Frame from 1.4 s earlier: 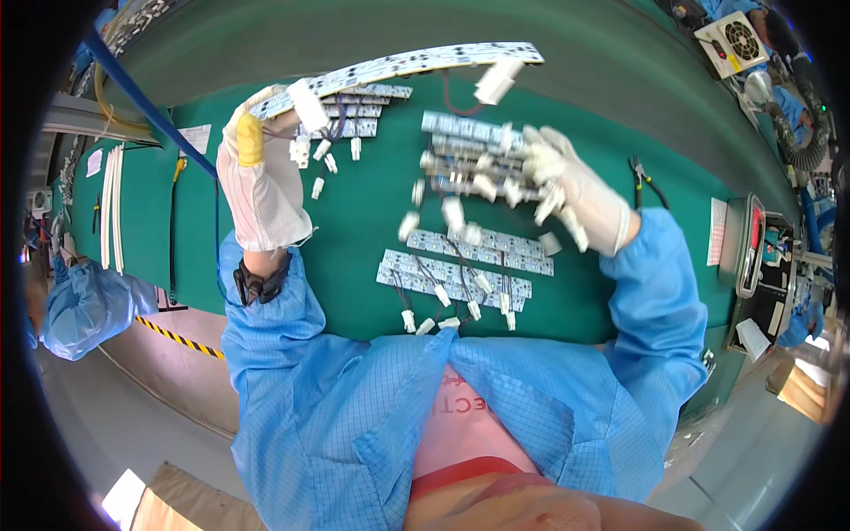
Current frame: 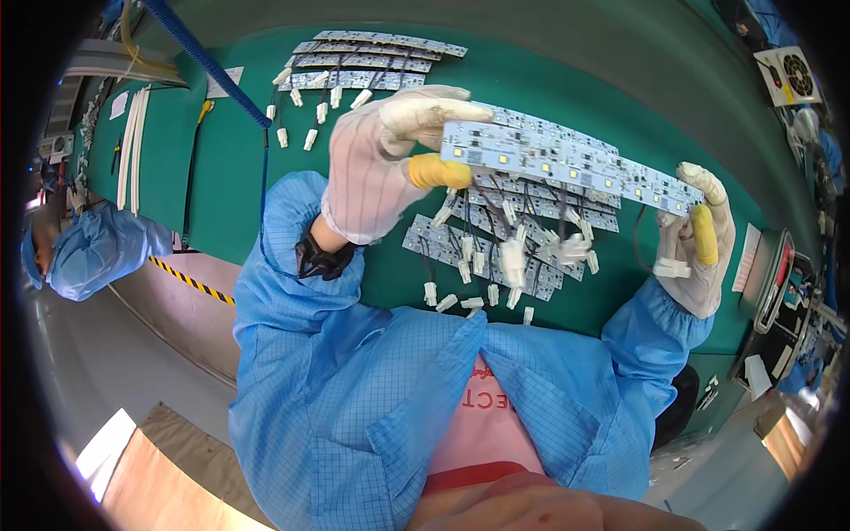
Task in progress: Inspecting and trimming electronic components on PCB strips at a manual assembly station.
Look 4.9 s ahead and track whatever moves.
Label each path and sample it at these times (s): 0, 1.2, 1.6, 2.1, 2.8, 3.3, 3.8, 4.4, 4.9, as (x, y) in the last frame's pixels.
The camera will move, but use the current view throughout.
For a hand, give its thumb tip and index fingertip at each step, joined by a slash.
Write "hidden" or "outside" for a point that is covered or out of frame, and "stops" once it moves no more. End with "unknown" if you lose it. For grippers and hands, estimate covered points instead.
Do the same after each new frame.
white LED circuit strip with wires: (578, 163) (578, 158) (562, 154) (553, 141) (569, 154) (560, 148) (540, 149) (557, 146) (521, 101)
left hand: (474, 186)/(479, 116) (426, 107)/(442, 72) (434, 128)/(428, 67) (448, 125)/(451, 71) (434, 92)/(439, 56) (417, 94)/(420, 47) (444, 171)/(460, 87) (410, 85)/(432, 73) (391, 48)/(405, 31)
right hand: (692, 212)/(685, 166) (694, 240)/(665, 180) (684, 218)/(670, 162) (685, 213)/(666, 159) (681, 255)/(656, 178) (684, 236)/(666, 168) (673, 188)/(639, 137) (670, 195)/(643, 177) (651, 200)/(641, 138)

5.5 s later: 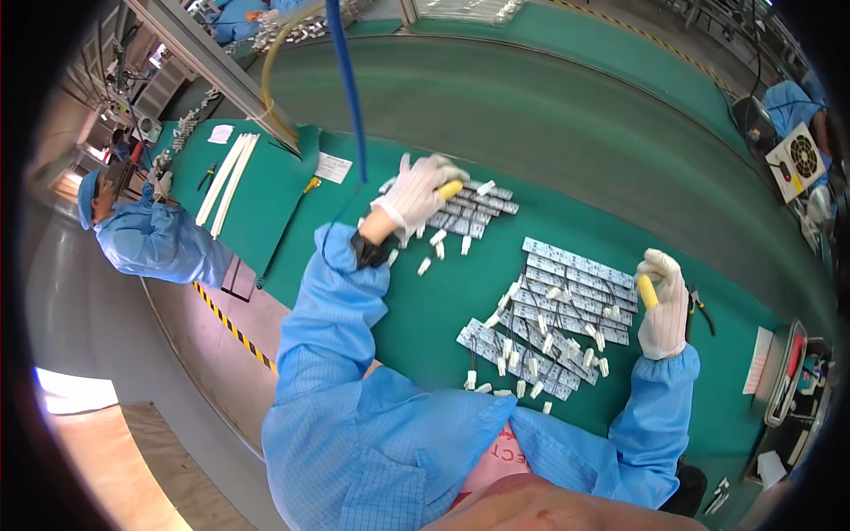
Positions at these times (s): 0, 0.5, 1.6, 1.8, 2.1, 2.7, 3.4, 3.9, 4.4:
white LED circuit strip with wires: (465, 189) (448, 192) stops
white LED circuit strip with wires: (580, 262) (596, 281) (589, 285) (580, 284) (581, 288) (586, 280) (579, 269) (582, 273) (576, 278)
left hand: (454, 188)/(461, 179) (520, 253)/(545, 200) (518, 290)/(530, 246) (510, 283)/(521, 236) (503, 270)/(508, 222) (501, 237)/(505, 212) (517, 265)/(526, 223) (513, 274)/(523, 228) (491, 223)/(506, 204)
right hand: (642, 278)/(648, 254) (667, 304)/(669, 282) (676, 312)/(674, 283) (672, 317)/(670, 286) (666, 322)/(667, 292) (674, 332)/(662, 291) (673, 302)/(662, 273) (672, 302)/(661, 273) (662, 340)/(648, 290)

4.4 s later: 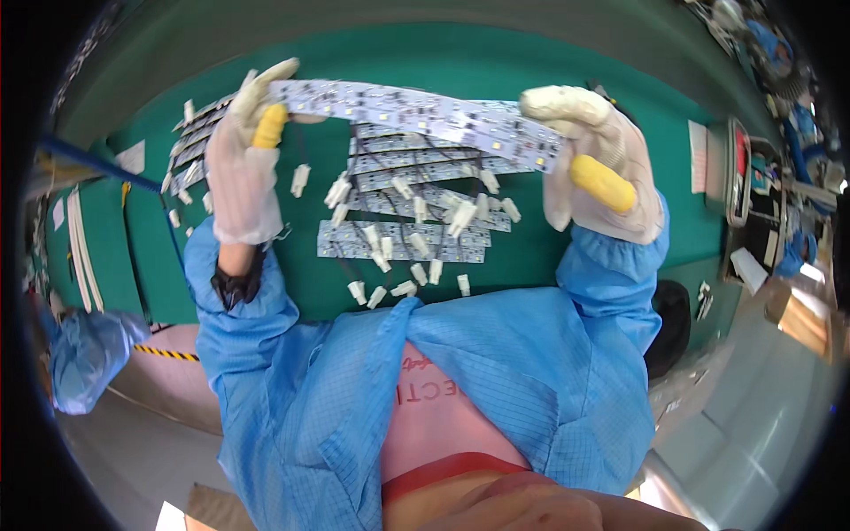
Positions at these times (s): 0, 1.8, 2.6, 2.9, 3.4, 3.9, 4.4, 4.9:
white LED circuit strip with wires: (414, 113) (223, 68) (233, 82) stops
white LED circuit strip with wires: (426, 117) (426, 117) (413, 85) (409, 119) (406, 117) (409, 118) (422, 118) (420, 114)
left hand: (270, 105)/(283, 71) (152, 91)/(167, 80) (253, 109)/(274, 48) (354, 180)/(338, 88) (346, 181)/(326, 109) (313, 160)/(301, 95) (283, 133)/(273, 79) (290, 123)/(281, 77)
right hand: (585, 163)/(531, 92) (516, 118)/(503, 89) (533, 93)/(535, 70) (558, 103)/(548, 79) (590, 92)/(563, 68) (587, 117)/(567, 83) (567, 148)/(551, 94) (572, 139)/(553, 91)

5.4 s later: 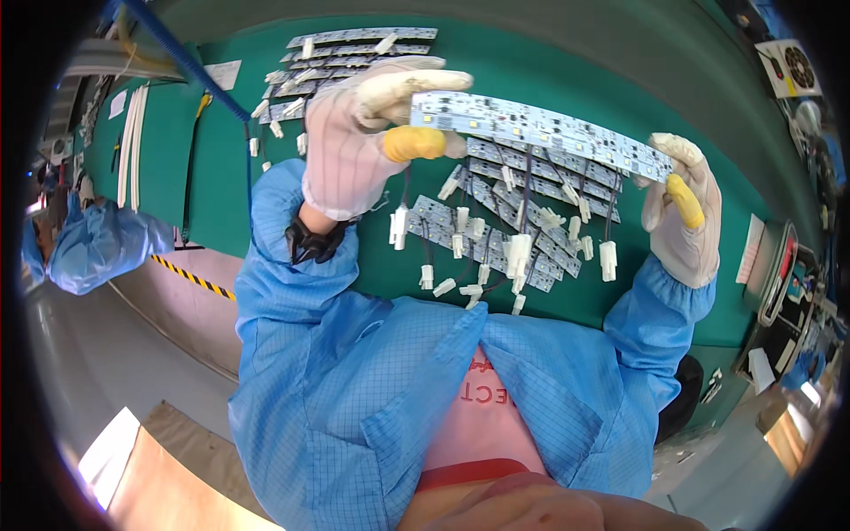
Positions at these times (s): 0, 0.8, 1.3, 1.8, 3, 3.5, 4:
white LED circuit strip with wires: (547, 129) (548, 121) (536, 117) (560, 133) (359, 26) (368, 31) hidden
stack of LED circuit strips: (325, 72) (325, 72) (325, 72) (325, 72) (325, 72) (346, 66) outside
left hand: (455, 127)/(455, 71) (440, 114)/(455, 56) (430, 88)/(435, 37) (433, 91)/(441, 69) (287, 21)/(300, 6) (333, 130)/(326, 29) outside
right hand: (676, 175)/(658, 136) (672, 173)/(659, 144) (663, 180)/(648, 136) (682, 194)/(656, 174) (621, 178)/(626, 137) (633, 164)/(622, 130) (646, 167)/(631, 139)

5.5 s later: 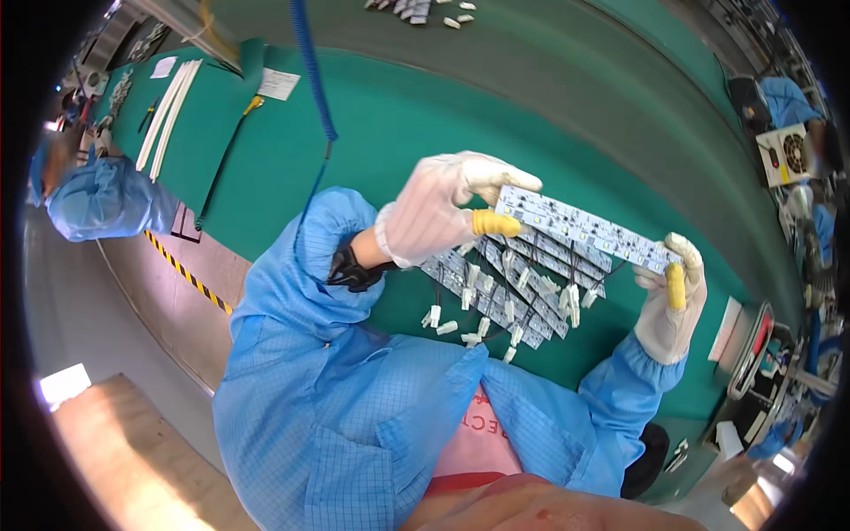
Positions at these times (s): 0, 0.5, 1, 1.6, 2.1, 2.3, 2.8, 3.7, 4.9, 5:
left hand: (509, 228)/(523, 182) (508, 253)/(530, 198) (502, 237)/(513, 183) (487, 212)/(494, 151) (501, 171)/(499, 142) (497, 168)/(498, 140) (495, 223)/(512, 159) (507, 194)/(512, 149) (485, 155)/(500, 146) (489, 148)/(503, 144)
right hand: (683, 265)/(672, 235) (681, 279)/(676, 250) (683, 286)/(671, 256) (660, 294)/(661, 265) (674, 316)/(661, 263) (665, 311)/(658, 263) (666, 276)/(662, 244) (668, 274)/(662, 241) (644, 273)/(631, 265) (670, 272)/(641, 265)

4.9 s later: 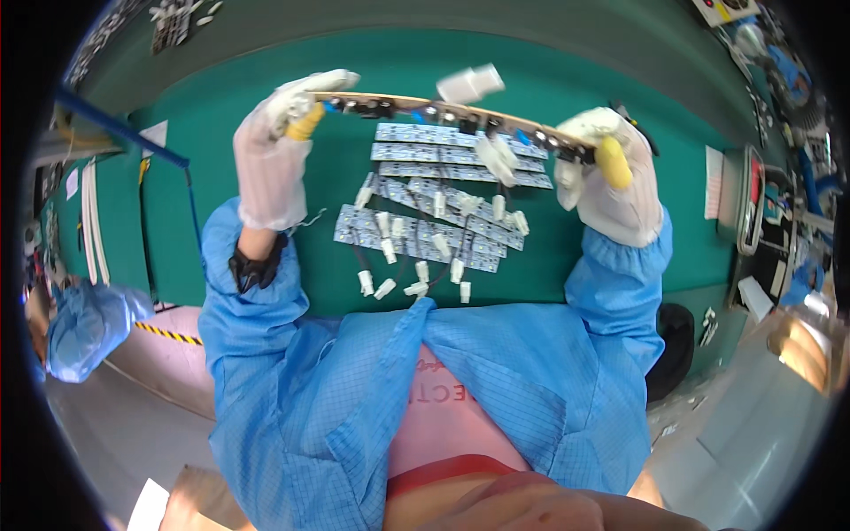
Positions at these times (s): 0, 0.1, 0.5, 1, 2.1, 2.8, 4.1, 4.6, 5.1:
white LED circuit strip with wires: (454, 115) (456, 108) (449, 113) (423, 115) (252, 106) stops
white LED circuit strip with wires: (460, 137) (460, 137) (460, 137) (460, 137) (466, 123) (465, 128) (455, 120) (455, 110) (448, 110)
left hand: (321, 96)/(338, 77) (317, 88)/(341, 73) (304, 115)/(334, 88) (306, 124)/(326, 94) (373, 160)/(366, 102) (360, 174)/(353, 106) (352, 156)/(338, 82) (329, 117)/(331, 76) (316, 139)/(328, 78)
right hand: (575, 144)/(559, 140) (610, 131)/(571, 135) (601, 118)/(571, 128) (605, 113)/(569, 135) (586, 121)/(570, 99) (614, 131)/(591, 102) (607, 126)/(581, 101) (601, 141)/(583, 101) (597, 116)/(565, 90)

